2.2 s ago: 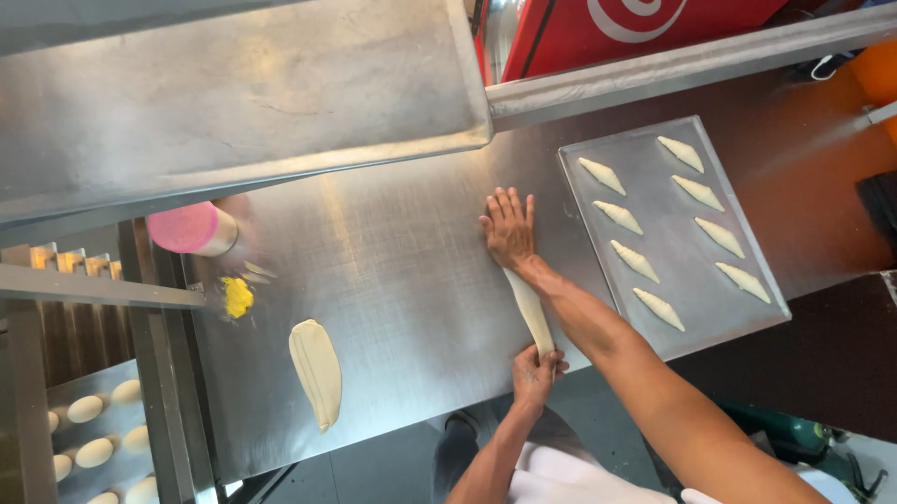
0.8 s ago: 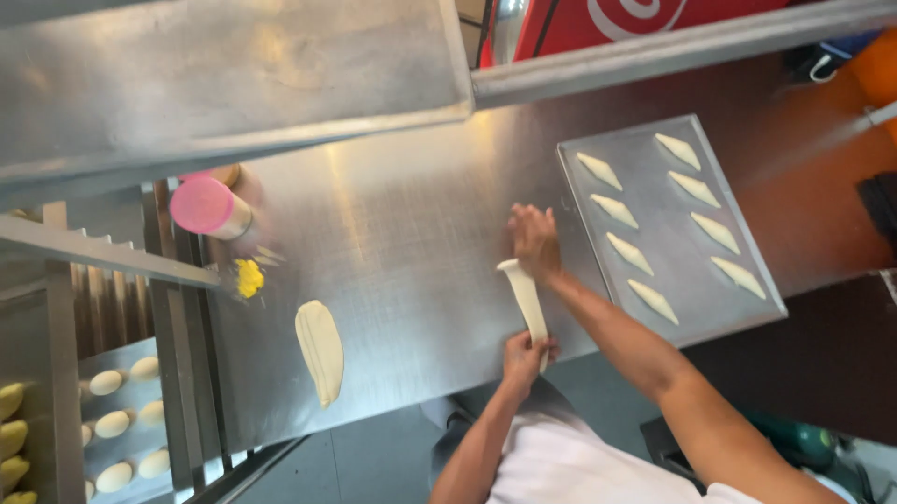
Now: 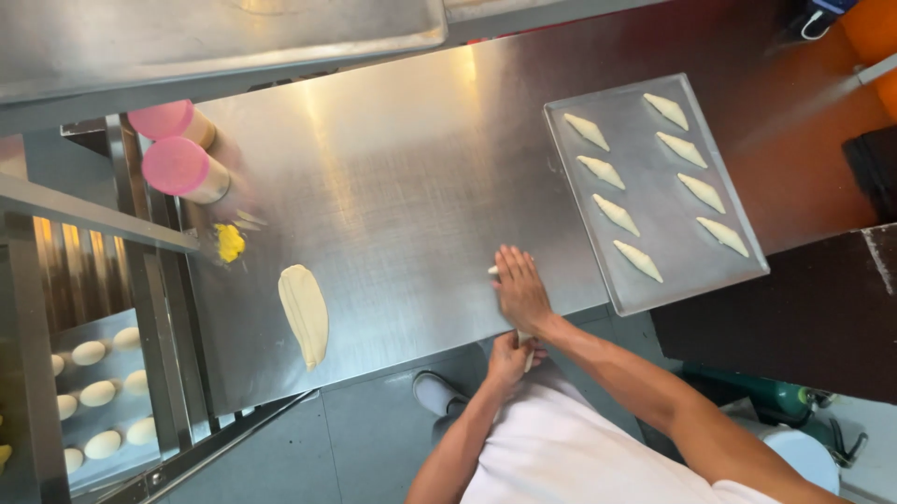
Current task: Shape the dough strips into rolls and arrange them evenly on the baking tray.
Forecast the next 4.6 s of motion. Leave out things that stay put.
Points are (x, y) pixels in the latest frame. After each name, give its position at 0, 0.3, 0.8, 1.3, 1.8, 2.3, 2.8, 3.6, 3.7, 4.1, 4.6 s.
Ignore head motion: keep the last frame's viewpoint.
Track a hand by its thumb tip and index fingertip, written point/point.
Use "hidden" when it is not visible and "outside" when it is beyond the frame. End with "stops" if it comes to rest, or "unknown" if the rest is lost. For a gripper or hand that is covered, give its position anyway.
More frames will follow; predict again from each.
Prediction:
pale dough piece: (516, 287) (504, 242) (504, 253) (498, 232) (500, 244) (495, 223) (503, 246) (494, 222) (498, 238) (496, 231) (493, 227)
left hand: (536, 342)/(539, 338) (527, 292)/(531, 291) (532, 315)/(536, 313) (517, 276)/(517, 275) (530, 316)/(534, 315) (511, 271)/(515, 269) (530, 318)/(536, 316) (521, 296)/(526, 295) (522, 307)/(528, 305) (511, 273)/(518, 273) (519, 291)/(525, 288)
right hand: (493, 278)/(496, 253) (504, 239)/(489, 227) (467, 207)/(481, 185) (498, 232)/(487, 218) (469, 224)/(479, 199) (490, 226)/(484, 210) (485, 255)/(491, 228) (466, 193)/(474, 178) (475, 235)/(483, 213) (505, 244)/(494, 229) (475, 201)/(479, 187)

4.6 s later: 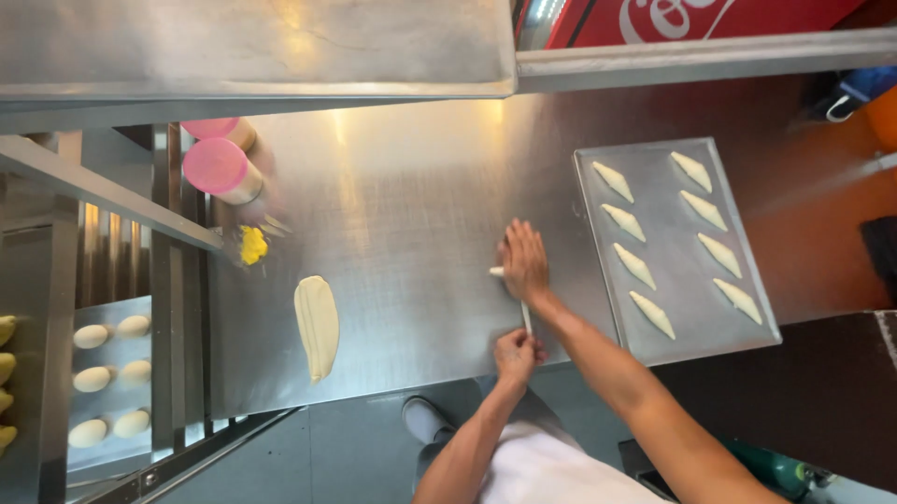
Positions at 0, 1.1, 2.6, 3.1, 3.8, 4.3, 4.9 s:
pale dough piece: (517, 273) (507, 266) (633, 239) (650, 176) stops
pale dough piece: (318, 325) (318, 325) (318, 325) (318, 325) (318, 325) (317, 318) (471, 309)
left hand: (532, 338)/(538, 335) (513, 291)/(510, 287) (636, 252)/(623, 241) (623, 221)/(607, 213) (408, 398)/(408, 379) (324, 325)/(307, 306) (469, 331)/(472, 333)
right hand: (500, 244)/(505, 230) (502, 236)/(501, 233) (640, 260)/(641, 237) (648, 184)/(651, 169) (467, 275)/(467, 268) (331, 284)/(320, 279) (479, 267)/(473, 257)

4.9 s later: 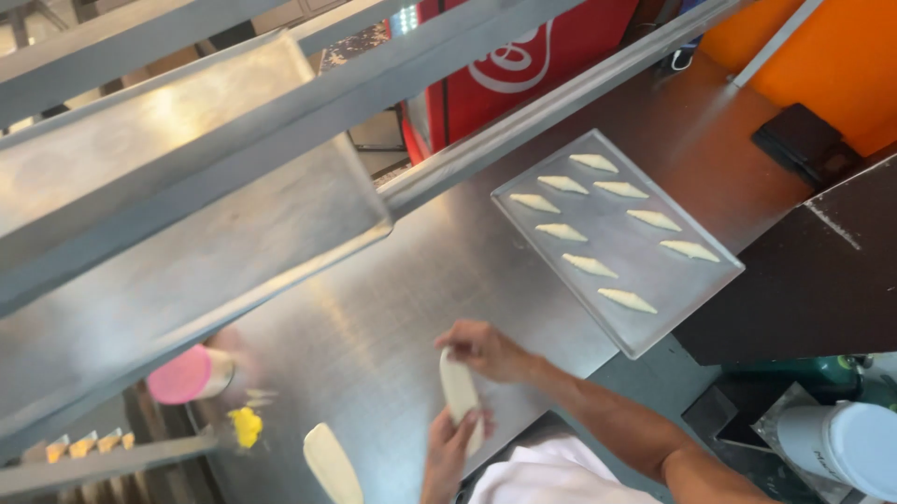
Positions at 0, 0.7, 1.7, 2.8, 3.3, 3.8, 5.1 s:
pale dough piece: (461, 396) (509, 328) (515, 335) (514, 333) (512, 338) (518, 337) (504, 324)
left hand: (473, 412)/(478, 412) (528, 348)/(532, 348) (536, 357)/(539, 355) (535, 362)/(540, 366) (531, 362)/(541, 365) (539, 360)/(543, 358) (521, 343)/(528, 347)
right hand: (448, 356)/(438, 349) (475, 274)/(473, 273) (501, 301)/(493, 300) (459, 274)/(462, 253) (459, 284)/(463, 258) (470, 288)/(476, 268) (458, 276)/(456, 257)

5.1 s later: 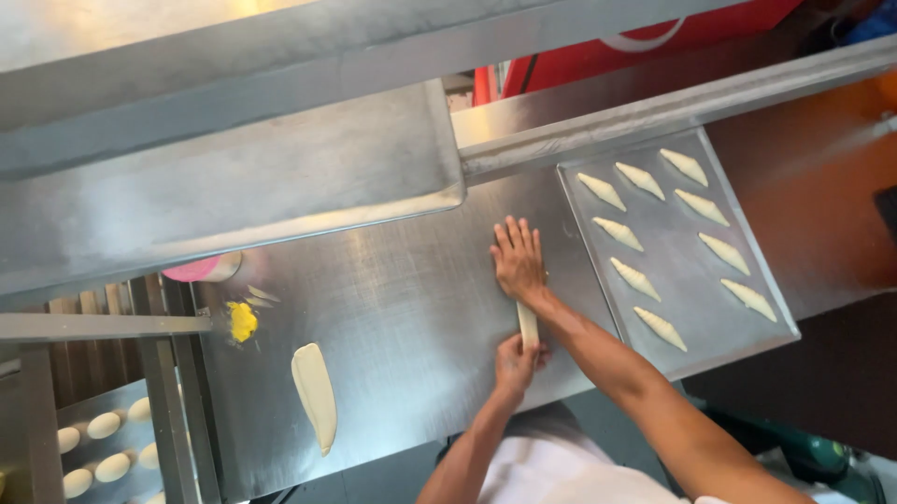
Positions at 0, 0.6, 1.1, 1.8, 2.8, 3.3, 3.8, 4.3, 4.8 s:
pale dough piece: (526, 309) (528, 327) (520, 293) (523, 289) (519, 296) (526, 340) (517, 296) (526, 338) (514, 298)
left hand: (537, 336)/(542, 341) (541, 359)/(543, 360) (539, 364)/(545, 365) (537, 336)/(542, 337) (533, 337)/(538, 336) (535, 384)/(543, 384) (528, 331)/(531, 328) (530, 370)/(538, 372) (522, 325)/(517, 320)
right hand: (495, 245)/(500, 223) (530, 323)/(518, 305) (487, 228)/(499, 214) (509, 278)/(507, 260) (502, 269)/(500, 255) (516, 349)/(516, 325) (506, 269)/(503, 258) (514, 347)/(513, 320) (518, 295)/(514, 285)

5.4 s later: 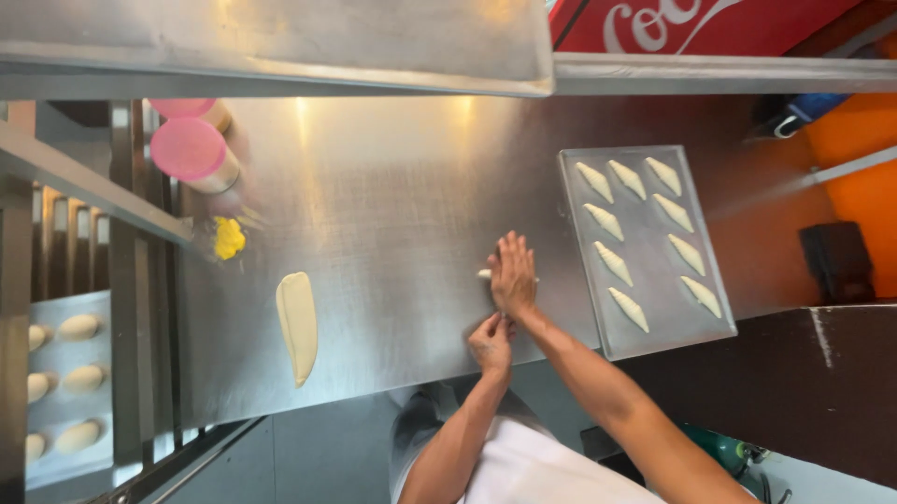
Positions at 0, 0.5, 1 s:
pale dough piece: (506, 277) (524, 316) (641, 283)
left hand: (504, 320)/(501, 314) (534, 326)/(535, 320) (639, 289)/(633, 276)
right hand: (491, 256)/(500, 242) (541, 330)/(536, 307) (667, 289)/(668, 274)

